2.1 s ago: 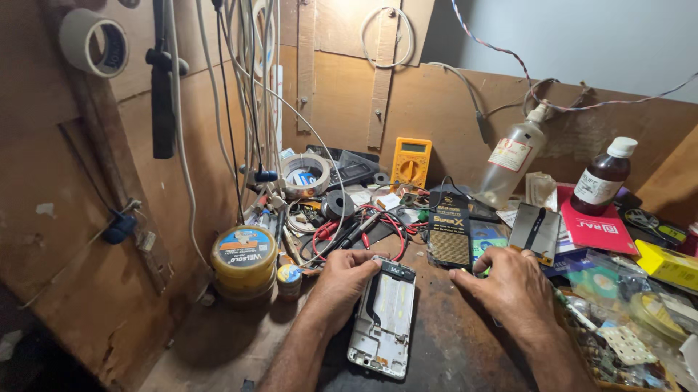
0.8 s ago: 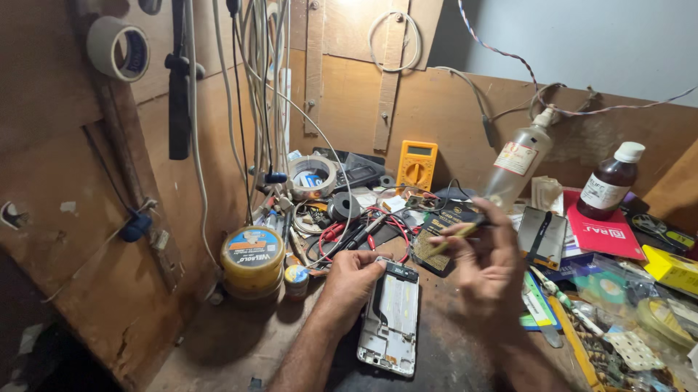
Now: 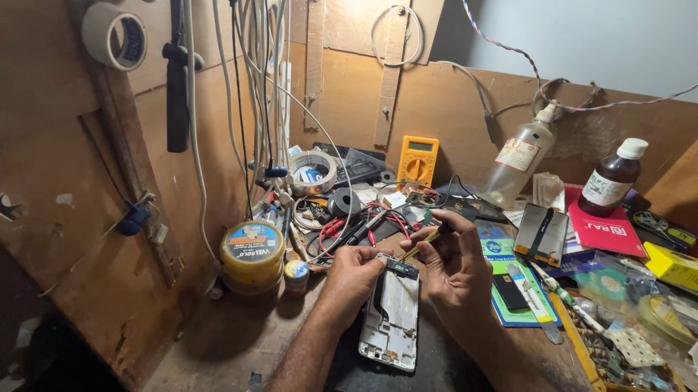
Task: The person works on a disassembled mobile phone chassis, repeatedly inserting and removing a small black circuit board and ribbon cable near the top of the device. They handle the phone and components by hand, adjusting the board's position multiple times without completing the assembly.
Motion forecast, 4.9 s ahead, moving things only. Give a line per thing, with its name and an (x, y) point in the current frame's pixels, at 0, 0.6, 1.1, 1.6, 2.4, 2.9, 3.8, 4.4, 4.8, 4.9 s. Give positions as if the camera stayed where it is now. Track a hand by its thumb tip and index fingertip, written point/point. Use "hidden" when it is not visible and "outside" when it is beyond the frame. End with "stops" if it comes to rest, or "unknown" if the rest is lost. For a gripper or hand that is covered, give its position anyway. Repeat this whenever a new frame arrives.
silver phone chassis: (392, 315) (391, 314) (391, 313) (394, 315) (392, 311) (392, 311) (411, 300) stops
small yellow screwdriver: (421, 244) (421, 244) (414, 235) (420, 235) (418, 232) (423, 231) (441, 225) stops
small black phone board cover: (401, 268) (401, 269) (401, 267) (401, 269) (401, 267) (399, 265) (415, 255) stops
left hand: (386, 258)/(395, 259) (386, 258)/(394, 260) (386, 260)/(392, 259) (383, 249)/(392, 266) (387, 258)/(393, 259) (387, 260)/(394, 259) (405, 248)/(413, 249) stops
right hand: (421, 245)/(434, 212) (412, 245)/(433, 222) (401, 240)/(418, 220) (399, 239)/(422, 221) (401, 235)/(419, 216) (406, 236)/(423, 213) (426, 233)/(442, 212) stops

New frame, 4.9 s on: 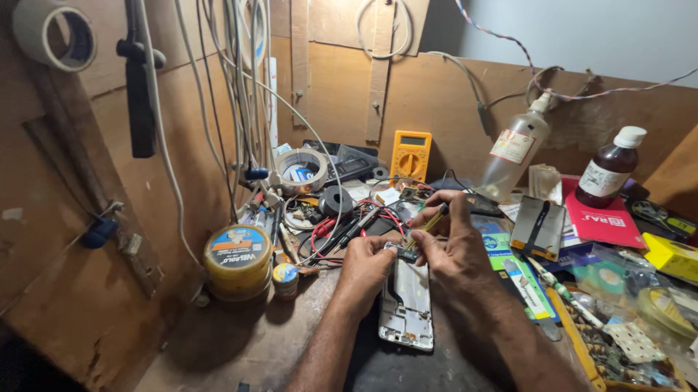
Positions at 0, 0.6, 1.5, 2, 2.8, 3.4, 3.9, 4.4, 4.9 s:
silver phone chassis: (407, 301) (405, 302) (405, 302) (402, 306) (401, 307) (403, 285) (402, 303) (402, 308) (403, 284)
small yellow screwdriver: (430, 223) (428, 223) (429, 224) (429, 227) (429, 231) (455, 231) (437, 251) (441, 258) (451, 268)
right hand: (413, 231)/(429, 206) (411, 230)/(428, 206) (409, 230)/(432, 208) (411, 236)/(431, 209) (407, 234)/(432, 214) (438, 228)/(436, 236) (418, 255)/(415, 255) (411, 257)/(412, 261) (432, 243)/(421, 255)

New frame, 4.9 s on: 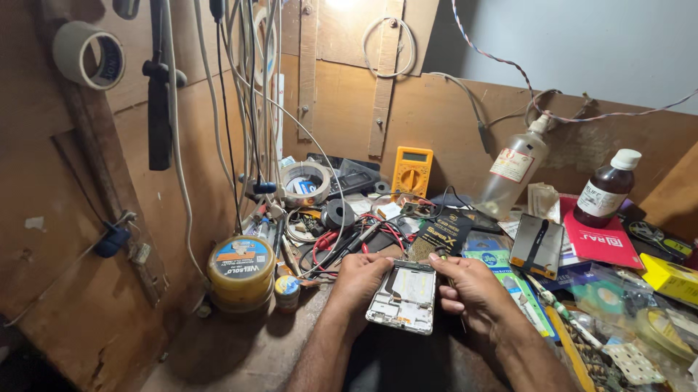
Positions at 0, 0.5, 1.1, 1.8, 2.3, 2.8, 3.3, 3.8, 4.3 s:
silver phone chassis: (405, 297) (405, 314) (408, 313) (400, 290) (403, 302) (401, 311) stops
small yellow screwdriver: (452, 283) (448, 263) (439, 264) (472, 244) (477, 260) (450, 258) (462, 242) (440, 242) (431, 245)
left hand: (392, 263)/(402, 265) (394, 257)/(407, 253) (407, 285)/(418, 262) (393, 272)/(393, 266) (393, 277)/(401, 263) (398, 282)/(403, 251) (399, 285)/(409, 260) (400, 288)/(411, 264) (398, 288)/(412, 267)
right hand: (433, 257)/(422, 269) (432, 253)/(424, 260) (417, 269)/(425, 260) (461, 241)/(453, 232) (479, 228)/(460, 239) (426, 262)/(431, 252) (446, 238)/(440, 231) (433, 244)/(461, 211) (423, 251)/(445, 214)

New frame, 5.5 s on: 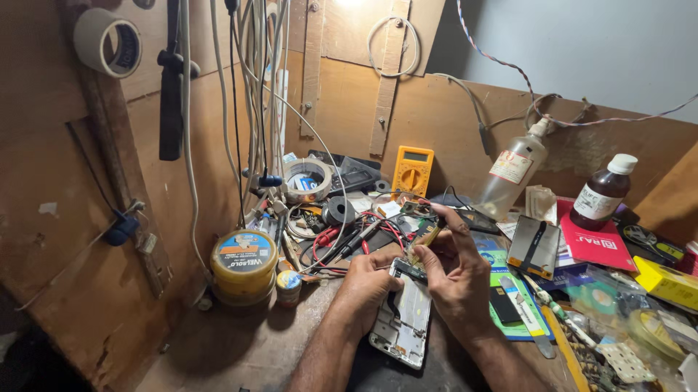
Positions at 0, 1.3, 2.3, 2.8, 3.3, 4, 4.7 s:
small yellow screwdriver: (428, 241) (427, 242) (432, 237) (431, 235) (453, 232) (431, 270) (456, 260)
small black phone board cover: (411, 271) (411, 271) (412, 271) (410, 269) (412, 269) (406, 267) (424, 247)
right hand: (416, 251)/(436, 205) (426, 241)/(443, 204) (433, 234)/(447, 199) (420, 243)/(447, 194) (445, 239)/(453, 210) (415, 274)/(418, 264) (431, 256)/(426, 255)

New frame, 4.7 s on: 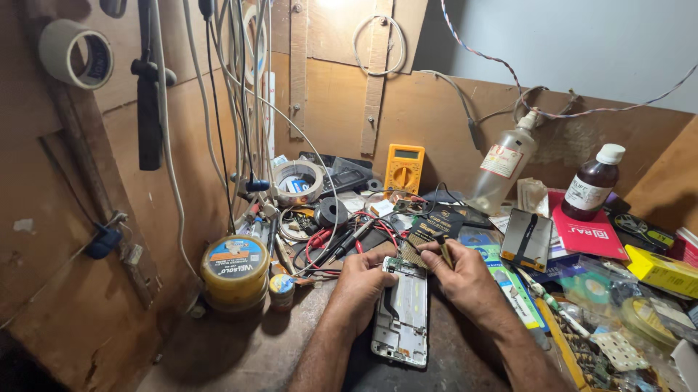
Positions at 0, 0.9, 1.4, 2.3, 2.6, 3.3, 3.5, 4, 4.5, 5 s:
small yellow screwdriver: (447, 257) (472, 259) (472, 259) (468, 259) (466, 256) (463, 257) (467, 255) (462, 254) (448, 258) (449, 260)
small black phone board cover: (416, 245) (444, 243) (442, 247) (436, 250) (431, 251) (427, 248) (430, 250) (424, 246) (418, 255) (419, 255)
left hand: (395, 280)/(404, 256) (395, 280)/(402, 257) (394, 280)/(400, 257) (392, 280)/(402, 258) (394, 281)/(405, 261) (401, 274)/(408, 258) (398, 276)/(405, 258) (401, 263)/(400, 256) stops
right hand: (423, 254)/(418, 253) (461, 237)/(444, 248) (458, 239)/(444, 253) (452, 245)/(444, 256) (440, 247)/(430, 258) (436, 252)/(433, 260) (440, 247)/(433, 258) (434, 250)/(429, 258) (425, 260)/(433, 254) (427, 263)/(436, 254)

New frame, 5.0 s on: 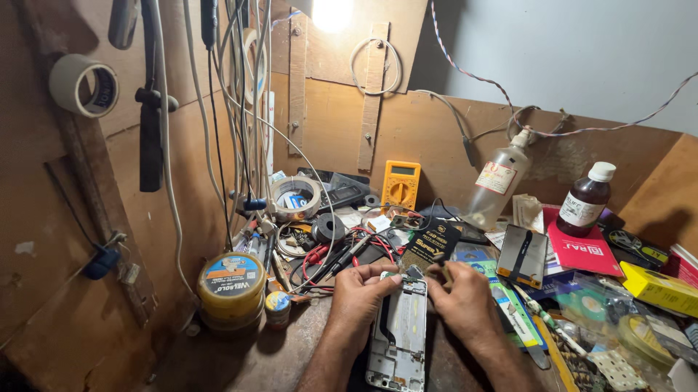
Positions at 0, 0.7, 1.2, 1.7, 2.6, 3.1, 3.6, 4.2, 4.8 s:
silver phone chassis: (399, 334) (398, 338) (398, 338) (394, 337) (397, 336) (387, 338) stops
small yellow screwdriver: (447, 275) (453, 272) (455, 273) (451, 275) (448, 274) (457, 274) (453, 277) (471, 327) (498, 284)
small black phone board cover: (417, 271) (412, 275) (414, 276) (415, 276) (412, 273) (419, 276) (418, 278) (437, 313) (442, 279)
left hand: (399, 279)/(398, 269) (401, 280)/(399, 273) (401, 282)/(399, 274) (401, 284)/(399, 274) (393, 277)/(398, 274) (386, 281)/(391, 278) stops
right hand: (425, 279)/(434, 270) (420, 289)/(422, 285) (417, 290)/(423, 283) (415, 292)/(424, 280) (415, 277)/(419, 286) (425, 291)/(442, 275) (424, 290)/(439, 282) (457, 324)/(458, 315) (457, 287)/(453, 284)

